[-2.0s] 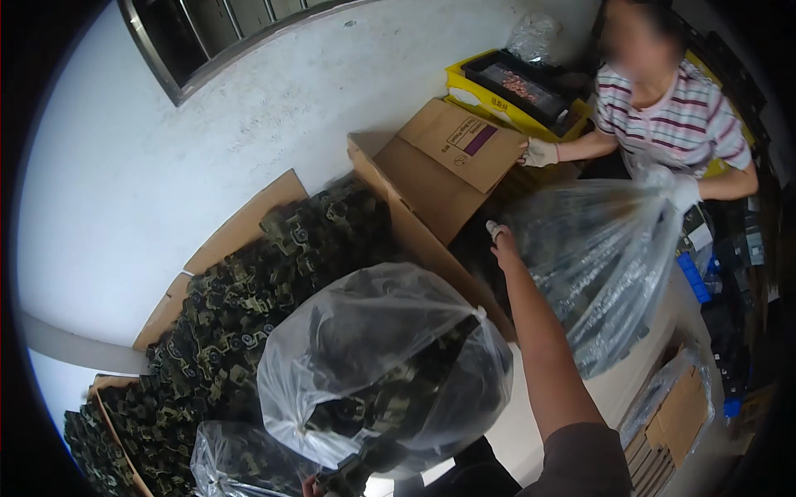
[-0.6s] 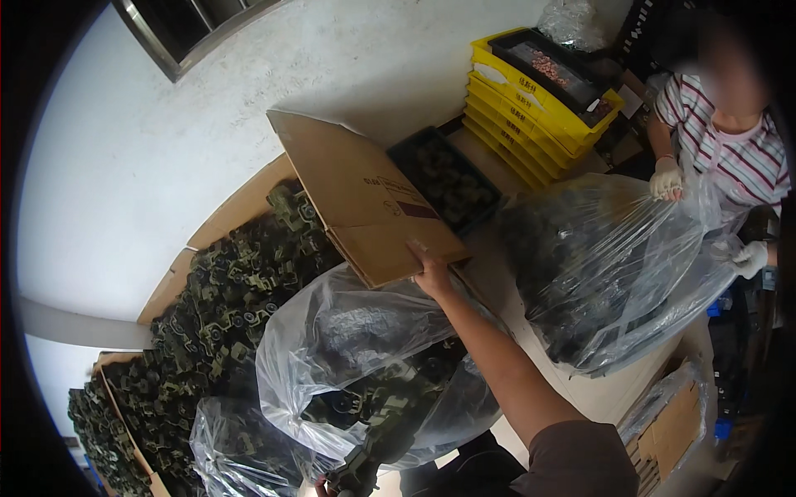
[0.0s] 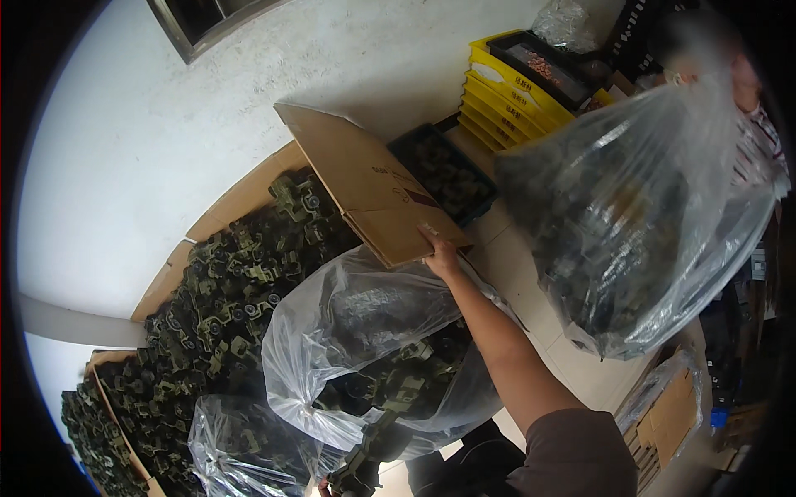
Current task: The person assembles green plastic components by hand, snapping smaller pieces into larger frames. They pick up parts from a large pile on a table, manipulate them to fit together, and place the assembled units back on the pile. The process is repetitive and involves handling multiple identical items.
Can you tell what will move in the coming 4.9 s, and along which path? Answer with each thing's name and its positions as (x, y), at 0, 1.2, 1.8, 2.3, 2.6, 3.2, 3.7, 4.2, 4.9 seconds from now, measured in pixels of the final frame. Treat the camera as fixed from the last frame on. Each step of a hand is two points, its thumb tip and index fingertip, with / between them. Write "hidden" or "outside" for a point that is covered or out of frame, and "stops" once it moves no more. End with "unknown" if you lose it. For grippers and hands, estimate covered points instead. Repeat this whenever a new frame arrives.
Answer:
folded cardboard sheet with purple label: (371, 186) (395, 152) (359, 183) (363, 184) (360, 182) (360, 180) (375, 163) (422, 147) (376, 151)
green plastic toy vehicle body: (369, 457) (367, 450) (384, 444) (379, 446) (378, 444) (379, 441) (380, 441) (372, 446) (358, 470)
left hand: (348, 492)/(328, 477) (355, 489)/(334, 472) (370, 477)/(347, 458) (364, 478)/(342, 458) (361, 476)/(339, 459) (362, 474)/(341, 456) (368, 472)/(346, 455) (345, 478)/(332, 462) outside/(324, 482)
right hand: (421, 248)/(419, 225) (436, 224)/(442, 225) (420, 261)/(425, 235) (422, 257)/(427, 234) (422, 257)/(427, 232) (426, 257)/(428, 230) (437, 233)/(443, 229) (475, 198)/(490, 205) (429, 250)/(416, 225)

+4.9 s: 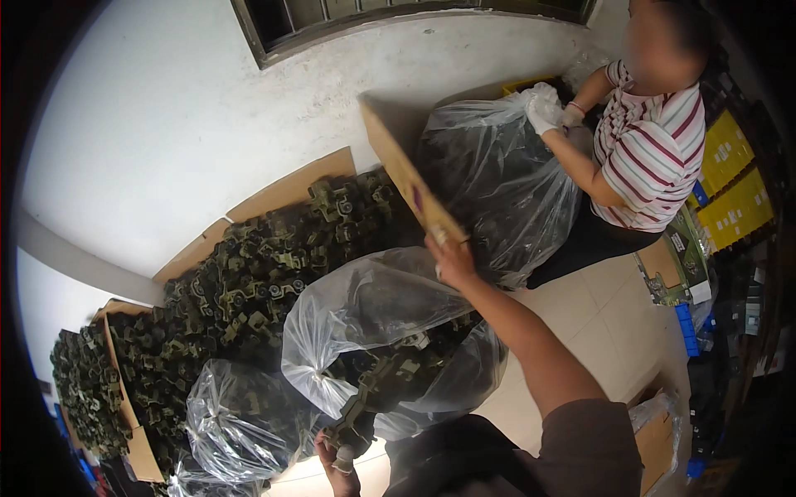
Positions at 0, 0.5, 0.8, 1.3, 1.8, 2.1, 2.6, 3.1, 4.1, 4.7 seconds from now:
folded cardboard sheet with purple label: (410, 178) (428, 183) (420, 184) (437, 177) (418, 185) (429, 188) (445, 177) (421, 185) (405, 185) (405, 185)
green plastic toy vehicle body: (357, 422) (362, 435) (362, 436) (371, 429) (371, 427) (363, 404) (381, 413) (358, 412) (329, 471) outside
left hand: (343, 448)/(325, 431) (352, 468)/(332, 448) (354, 469)/(334, 450) (358, 458)/(340, 440) (357, 464)/(341, 449) (358, 449)/(341, 441) (353, 456)/(347, 455) (336, 456)/(323, 446) outside/(285, 475) outside
right hand: (440, 263)/(433, 242) (481, 243)/(479, 224) (465, 227)/(458, 218) (473, 231)/(469, 219) (429, 252)/(432, 245) (441, 245)/(440, 237) (454, 234)/(449, 225) (421, 238)/(420, 231) (511, 399)/(513, 392) (467, 461)/(468, 452)

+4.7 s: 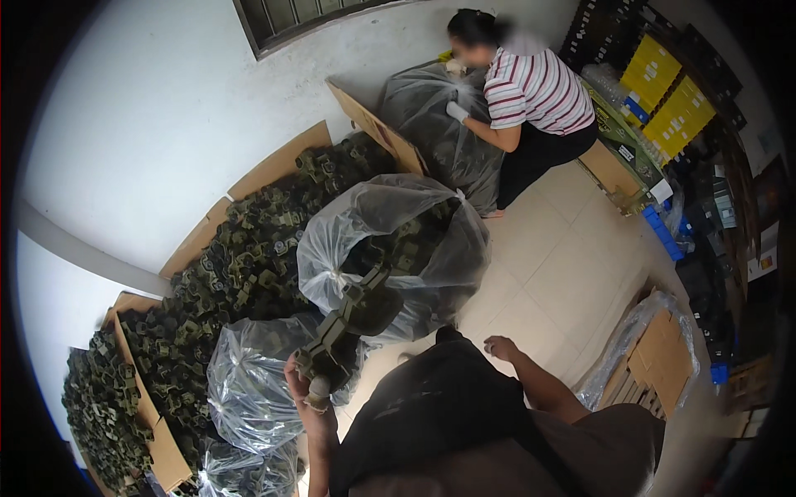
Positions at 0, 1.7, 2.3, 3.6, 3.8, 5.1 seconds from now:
green plastic toy vehicle body: (342, 335) outside outside hidden hidden hidden
left hand: (321, 380)/(299, 352) outside outside outside outside outside
right hand: (487, 348)/(484, 343) outside outside unknown

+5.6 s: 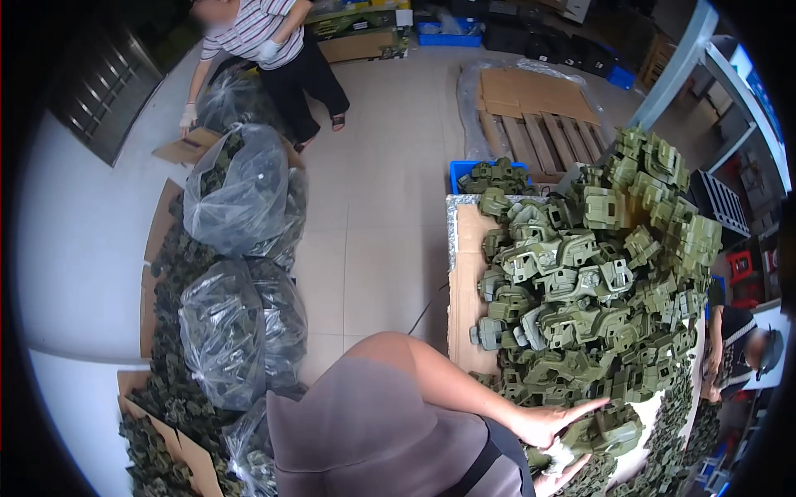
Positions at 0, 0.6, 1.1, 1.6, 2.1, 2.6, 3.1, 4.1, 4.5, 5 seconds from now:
green plastic toy vehicle body: (590, 437) (531, 371) (517, 384) (538, 393) (543, 428) (535, 446) (550, 421) (531, 422) (536, 422) (534, 436)
left hand: (554, 456)/(605, 394) (544, 349)/(549, 370) (535, 373)/(535, 371) (547, 388)/(550, 379) (533, 448)/(571, 425) (515, 456)/(551, 445) (562, 420)/(559, 387) (553, 412)/(544, 428) (553, 412)/(546, 421) (547, 426)/(541, 423)
right hand: (569, 451)/(606, 439) (551, 467)/(589, 466) (552, 475)/(564, 477) (585, 470)/(588, 476) (557, 467)/(574, 446) (544, 470)/(557, 463) (563, 480)/(573, 475) (565, 484)/(573, 476) (547, 493)/(564, 487) (501, 485)/(510, 474)

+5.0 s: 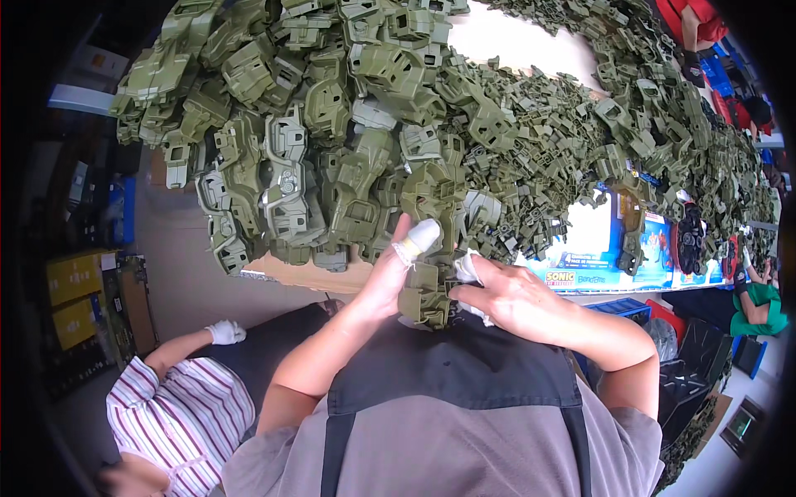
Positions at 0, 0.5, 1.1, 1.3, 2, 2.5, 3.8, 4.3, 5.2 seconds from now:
green plastic toy vehicle body: (429, 246) (432, 248) (403, 205) (405, 196) (362, 200) (404, 203) (453, 299) (456, 300) (459, 283)
left hand: (421, 223)/(431, 216) (426, 228)/(433, 218) (380, 182)/(418, 183) (382, 168)/(420, 171) (337, 189)/(365, 170) (397, 229)/(373, 189) (425, 311)/(461, 274) (444, 311)/(464, 275) (436, 308)/(443, 218)
right hand: (483, 309)/(471, 294) (485, 303)/(459, 289) (539, 170)/(539, 151) (480, 123)/(500, 99) (455, 235)/(468, 169) (441, 287)/(456, 211) (476, 318)/(476, 279) (477, 319)/(477, 283) (498, 299)/(503, 255)

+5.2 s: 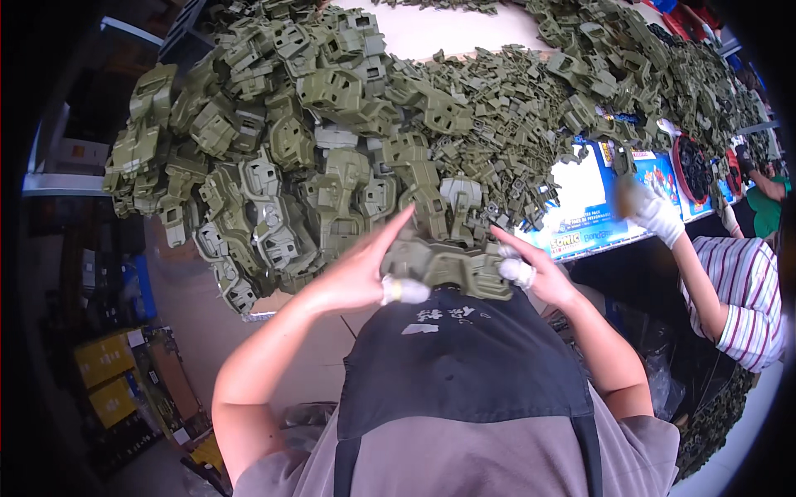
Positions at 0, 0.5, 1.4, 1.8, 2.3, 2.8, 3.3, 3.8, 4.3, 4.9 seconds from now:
green plastic toy vehicle body: (450, 267) (448, 283) (464, 276) (462, 246) (479, 276) (498, 280) (532, 221) (613, 78) hidden hidden
green plastic toy vehicle body: (338, 96) (338, 96) (338, 96) (338, 96) (338, 96) (338, 96) (338, 96) (338, 96) (340, 108) (443, 201)
left hand: (428, 295)/(415, 209) (429, 308)/(420, 258) (432, 296)/(445, 243) (435, 288)/(398, 210) (459, 293)/(471, 242) (464, 321)/(453, 245) (490, 265)/(475, 202) (424, 226)/(403, 186) (355, 107)/(331, 81) (456, 270)/(403, 189)
right hand: (497, 274)/(491, 231) (446, 295)/(426, 248) (465, 282)/(437, 230) (468, 249)/(456, 186) (510, 286)/(490, 206) (540, 302)/(541, 251) (585, 235)/(572, 180) (627, 91)/(626, 58) (446, 176)/(441, 145) (454, 254)/(470, 199)

